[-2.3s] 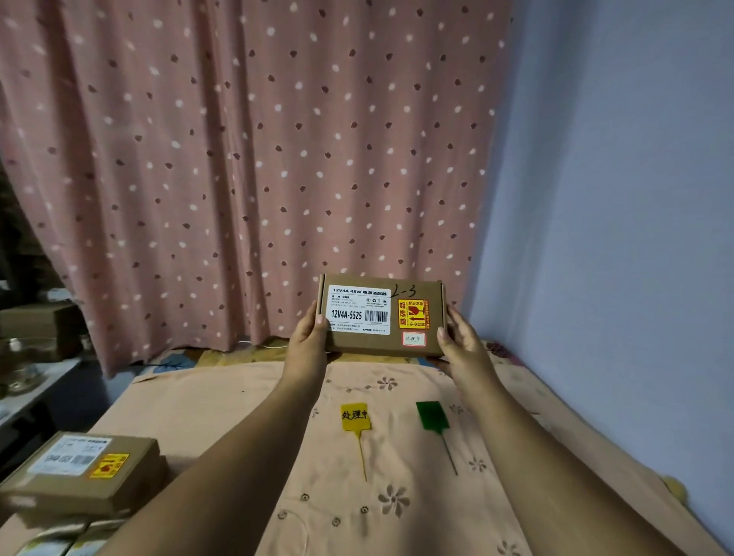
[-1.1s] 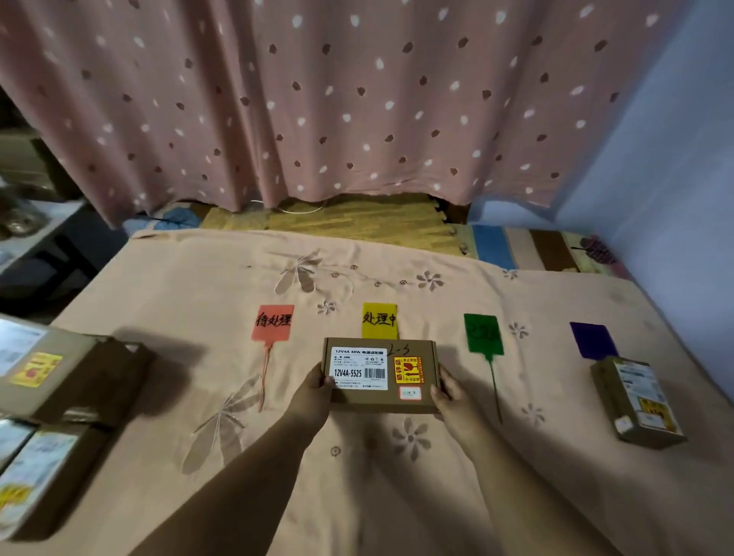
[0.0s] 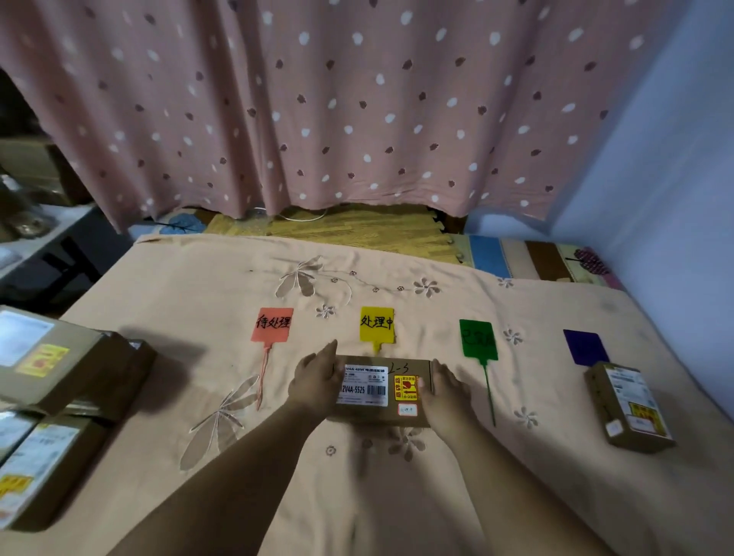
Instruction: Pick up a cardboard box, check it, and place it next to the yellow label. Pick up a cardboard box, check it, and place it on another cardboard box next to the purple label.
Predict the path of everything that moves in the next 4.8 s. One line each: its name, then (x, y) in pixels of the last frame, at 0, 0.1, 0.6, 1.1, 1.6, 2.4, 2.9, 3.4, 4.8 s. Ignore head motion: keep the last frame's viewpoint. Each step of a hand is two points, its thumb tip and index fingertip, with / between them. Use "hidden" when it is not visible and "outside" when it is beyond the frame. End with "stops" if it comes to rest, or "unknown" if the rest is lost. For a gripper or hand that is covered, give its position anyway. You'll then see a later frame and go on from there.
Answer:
flat cardboard box with red-bordered side sticker: (48, 360) (48, 360) (48, 360) (48, 360) (48, 360) (48, 360) (48, 360) (48, 360) outside
left hand: (341, 362)/(332, 341) (338, 341)/(331, 318) (279, 172)/(277, 148) outside/(7, 163) outside outside outside outside outside
right hand: (423, 377)/(436, 358) (421, 361)/(431, 338) (447, 207)/(452, 182) (329, 211)/(337, 187) (22, 318)/(65, 287) outside (25, 325)/(56, 301) (41, 331)/(100, 304) outside

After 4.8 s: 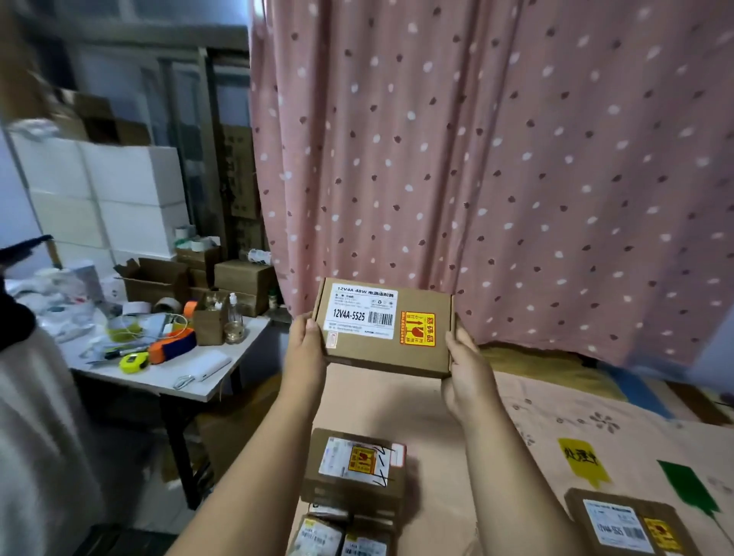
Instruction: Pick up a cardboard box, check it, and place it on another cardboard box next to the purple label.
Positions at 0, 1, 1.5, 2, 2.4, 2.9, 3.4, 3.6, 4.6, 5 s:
flat cardboard box with red-bordered side sticker: (384, 327) (427, 290) (430, 298) (590, 309) outside hidden hidden hidden outside outside
left hand: (312, 318)/(328, 314) (355, 257)/(375, 258) (358, 272)/(378, 278) (513, 271)/(546, 285) outside unknown
right hand: (441, 334)/(437, 312) (565, 252)/(512, 247) (538, 264)/(511, 269) outside/(698, 301) outside unknown

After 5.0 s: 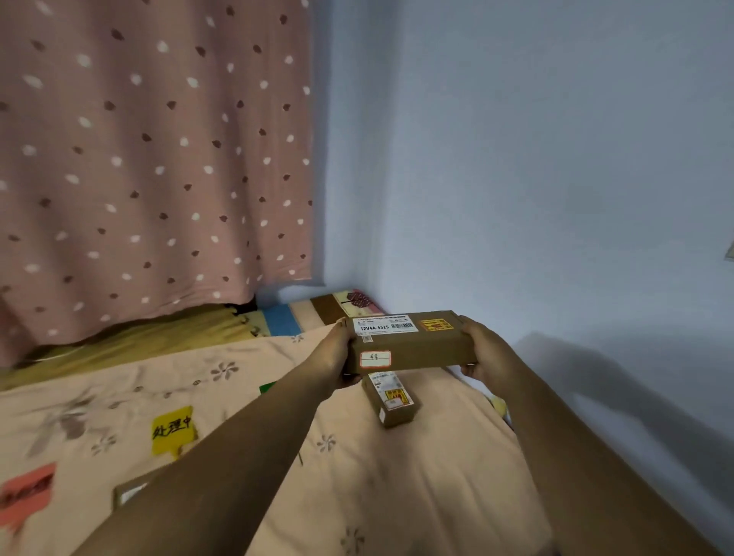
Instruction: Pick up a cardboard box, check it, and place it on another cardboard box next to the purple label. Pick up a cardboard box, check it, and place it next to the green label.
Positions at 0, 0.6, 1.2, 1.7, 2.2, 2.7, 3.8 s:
flat cardboard box with red-bordered side sticker: (408, 342) (433, 399) (421, 433) (421, 432) (432, 425) (432, 425) hidden
left hand: (355, 333)/(368, 334) (397, 414)/(386, 400) (390, 451)/(382, 436) (389, 455)/(378, 440) (352, 351)/(333, 350) (273, 303)/(253, 297) unknown
right hand: (463, 328)/(449, 327) (463, 393)/(456, 374) (449, 443)/(439, 419) (446, 438)/(441, 416) (426, 344)/(423, 329) (378, 278)/(365, 269) outside

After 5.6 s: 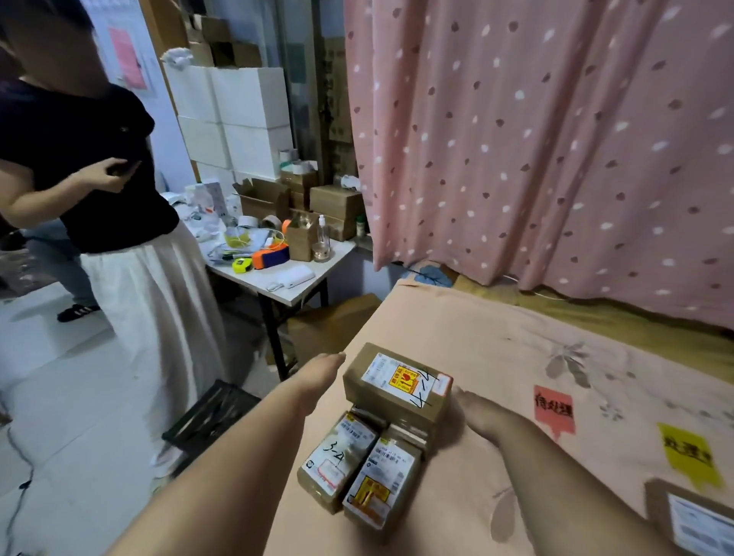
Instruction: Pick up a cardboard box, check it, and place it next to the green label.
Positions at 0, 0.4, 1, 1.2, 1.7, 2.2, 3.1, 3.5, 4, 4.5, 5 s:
long cardboard box marked 4-4: (397, 385) (402, 393) (408, 365) (411, 340) (418, 297) (461, 244) (540, 132) (599, 141) outside outside outside
left hand: (348, 352)/(345, 369) (352, 374)/(357, 381) (354, 347)/(358, 352) (356, 319)/(360, 326) (402, 283)/(347, 285) (458, 265)/(426, 241) (497, 168)/(536, 139) (572, 176)/(598, 152) outside outside outside
right hand: (450, 378)/(452, 394) (455, 398)/(445, 406) (451, 373)/(420, 377) (459, 350)/(435, 352) (468, 321)/(494, 319) (560, 296)/(544, 274) (666, 242)/(644, 181) outside/(706, 194) outside outside unknown

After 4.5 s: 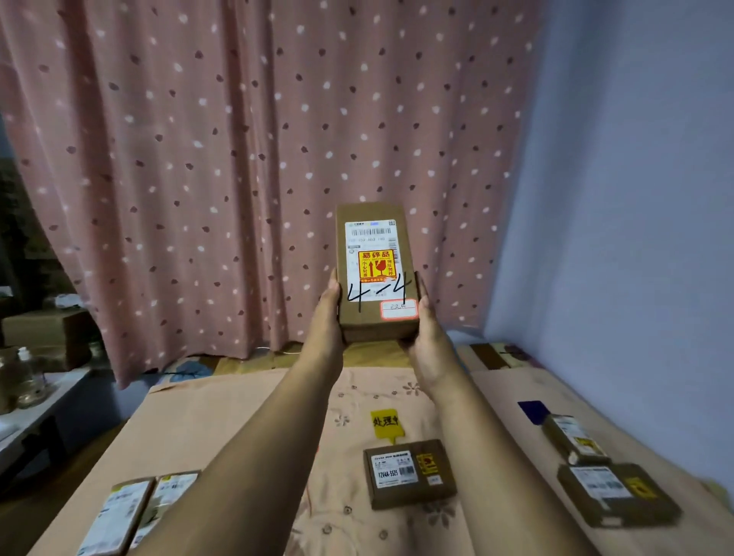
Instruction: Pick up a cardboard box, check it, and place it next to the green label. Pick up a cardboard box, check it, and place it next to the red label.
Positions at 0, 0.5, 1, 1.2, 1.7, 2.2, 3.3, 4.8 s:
long cardboard box marked 4-4: (376, 272) (425, 296) (484, 307) (497, 315) (504, 342) (497, 409) (488, 487) (491, 469)
left hand: (338, 282)/(361, 275) (377, 299)/(402, 300) (455, 310)/(466, 311) (486, 317)/(497, 315) (515, 343)/(522, 342) (512, 400)/(511, 397) (494, 476)/(481, 472) (377, 341)/(369, 315)
right hand: (421, 288)/(406, 278) (466, 317)/(438, 314) (538, 323)/(517, 313) (560, 326)/(535, 315) (575, 353)/(548, 358) (565, 403)/(543, 408) (537, 482)/(526, 483) (504, 332)/(488, 321)

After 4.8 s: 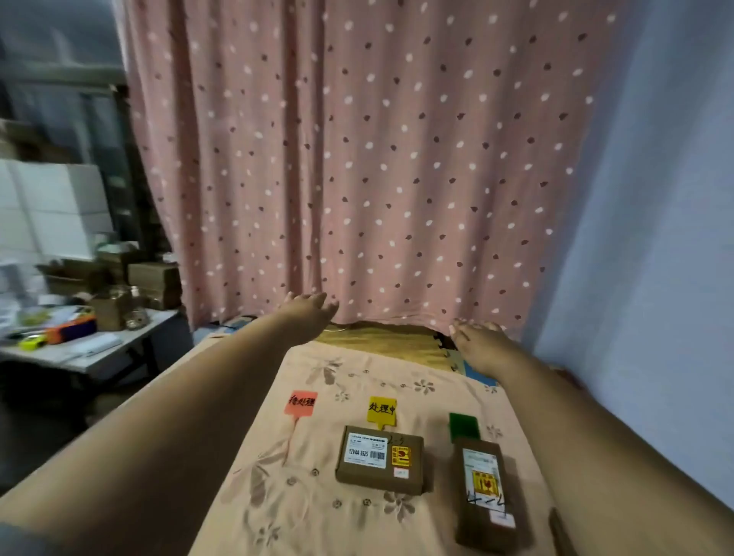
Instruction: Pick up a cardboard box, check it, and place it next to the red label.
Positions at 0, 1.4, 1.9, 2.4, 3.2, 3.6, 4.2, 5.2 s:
small cardboard box with shipping label and fragile sticker: hidden (124, 487) (124, 487) (124, 487) (115, 484) (130, 373) (47, 205) (155, 236)
left hand: (320, 312)/(325, 289) outside (44, 446)/(60, 444) (74, 478)/(91, 474) (73, 498)/(96, 485) (79, 379)/(102, 376) outside/(18, 216) (104, 256)/(133, 245)
right hand: (459, 329)/(455, 317) (154, 339)/(152, 332) (162, 416)/(164, 405) (126, 487)/(128, 494) unknown

